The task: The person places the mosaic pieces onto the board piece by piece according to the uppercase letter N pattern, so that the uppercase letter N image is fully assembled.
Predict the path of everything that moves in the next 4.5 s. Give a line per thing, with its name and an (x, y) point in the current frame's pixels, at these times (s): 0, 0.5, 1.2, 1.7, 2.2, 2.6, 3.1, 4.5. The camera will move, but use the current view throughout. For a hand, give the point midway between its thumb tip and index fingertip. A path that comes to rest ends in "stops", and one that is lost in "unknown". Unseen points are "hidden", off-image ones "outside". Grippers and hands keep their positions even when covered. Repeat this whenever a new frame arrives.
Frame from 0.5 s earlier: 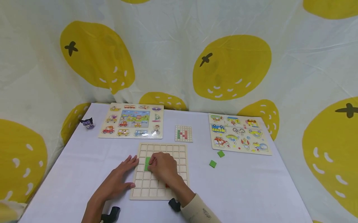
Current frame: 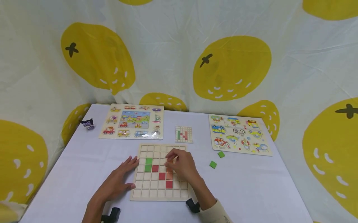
green square mosaic tile: (213, 165) (213, 164) (213, 163) (211, 165) (198, 167) (186, 169) (169, 173) (147, 176)
right hand: (169, 162) (196, 160) (216, 166) (215, 168) (203, 167) (192, 169) (174, 172) (153, 175)

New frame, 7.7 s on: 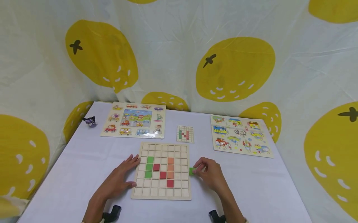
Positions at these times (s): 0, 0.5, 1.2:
green square mosaic tile: (191, 172) (174, 180) (152, 183)
right hand: (197, 171) (179, 180) (157, 183)

